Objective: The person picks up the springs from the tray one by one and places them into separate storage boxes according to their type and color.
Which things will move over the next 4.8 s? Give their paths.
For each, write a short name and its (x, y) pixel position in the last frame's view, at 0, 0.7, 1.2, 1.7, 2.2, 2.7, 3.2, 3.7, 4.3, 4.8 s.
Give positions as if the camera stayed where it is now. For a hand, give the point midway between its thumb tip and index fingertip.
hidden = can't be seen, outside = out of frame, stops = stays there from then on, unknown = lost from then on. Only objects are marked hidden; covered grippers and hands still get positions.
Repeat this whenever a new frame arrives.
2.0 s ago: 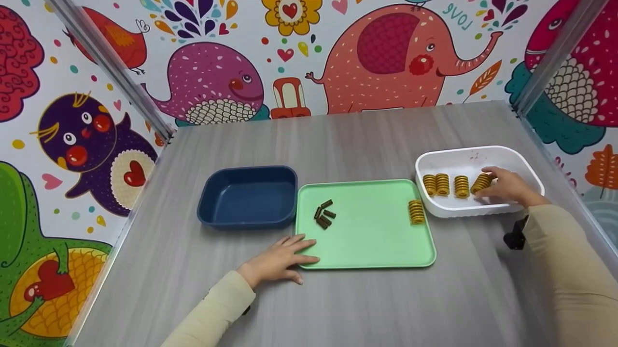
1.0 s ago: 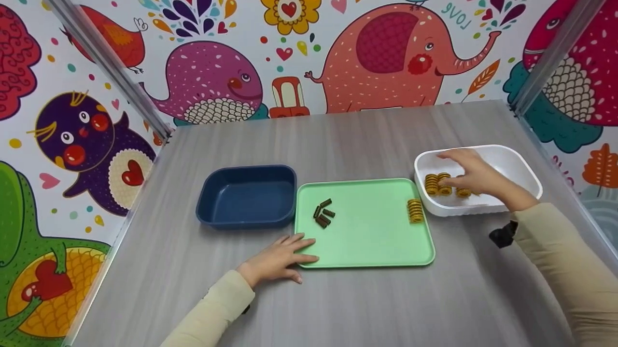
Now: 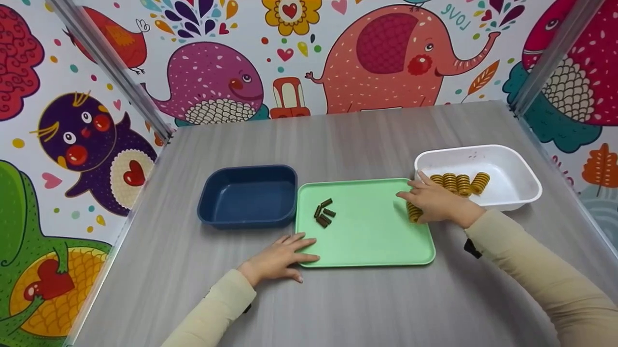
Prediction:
yellow coil spring: (413, 211) (398, 218) (393, 221) (391, 222) (402, 205) (433, 180) (455, 184) (454, 191) stops
right hand: (406, 214) (392, 222) (387, 227) (386, 231) (396, 213) (425, 190) (450, 191) (450, 198) stops

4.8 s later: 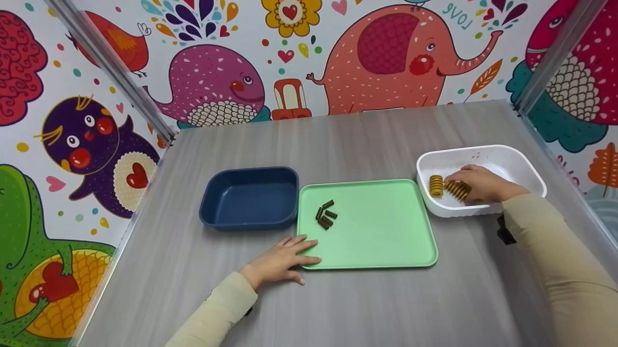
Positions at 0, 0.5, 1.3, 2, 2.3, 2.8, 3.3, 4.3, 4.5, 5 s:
right hand: (456, 197) (458, 192) (461, 177) (427, 193) (403, 229) (398, 251) (395, 256) (396, 256) (397, 259) (404, 263)

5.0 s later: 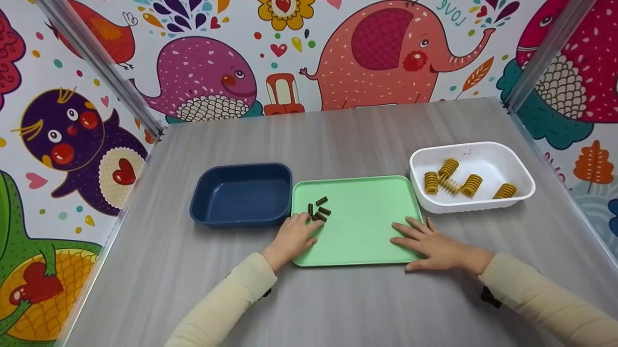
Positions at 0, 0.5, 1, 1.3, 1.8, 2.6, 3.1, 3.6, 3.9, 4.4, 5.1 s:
small dark brown spring: (313, 222) (311, 222) (309, 222) (311, 221) (328, 223) (329, 224) (332, 221) (326, 203) (311, 190) (286, 181) (265, 191)
left hand: (321, 235) (313, 227) (314, 228) (314, 229) (330, 230) (333, 230) (335, 228) (329, 208) (314, 195) (288, 186) (266, 196)

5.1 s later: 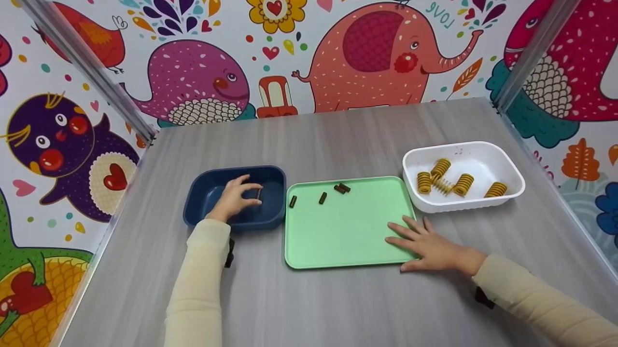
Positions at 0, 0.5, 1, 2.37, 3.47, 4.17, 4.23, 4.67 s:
left hand: (260, 199) (256, 206) (255, 207) (251, 203) (300, 187) (324, 197) (324, 198) (327, 202)

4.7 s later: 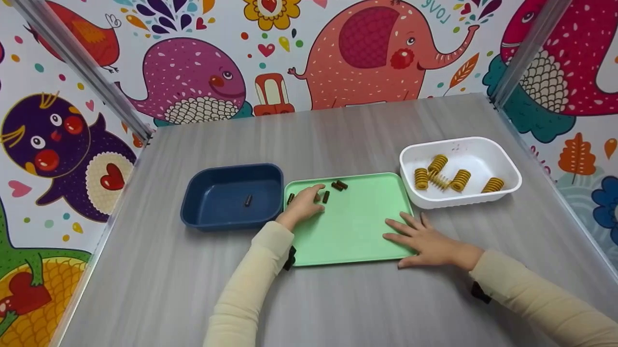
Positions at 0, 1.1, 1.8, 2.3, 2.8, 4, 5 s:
small dark brown spring: (325, 197) (360, 204) (358, 209) (352, 210) (348, 208) (293, 181) (262, 197)
left hand: (325, 199) (361, 208) (362, 218) (354, 219) (350, 215) (297, 187) (262, 203)

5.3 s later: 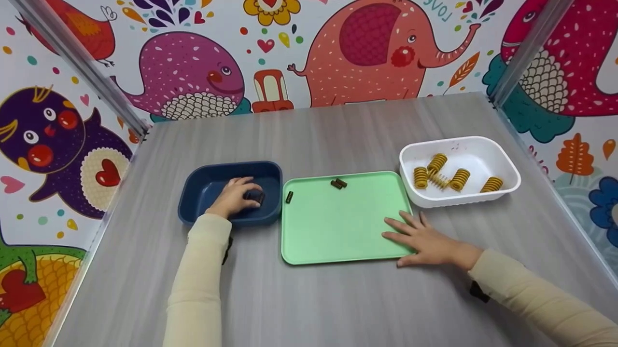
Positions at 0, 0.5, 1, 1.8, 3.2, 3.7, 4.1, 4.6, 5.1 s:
small dark brown spring: (336, 184) (336, 184) (336, 184) (336, 184) (326, 196) (325, 198) (326, 198) (325, 198) (325, 193)
left hand: (260, 202) (262, 203) (263, 193) (320, 182) (327, 202) (327, 205) (328, 207) (328, 206) (327, 200)

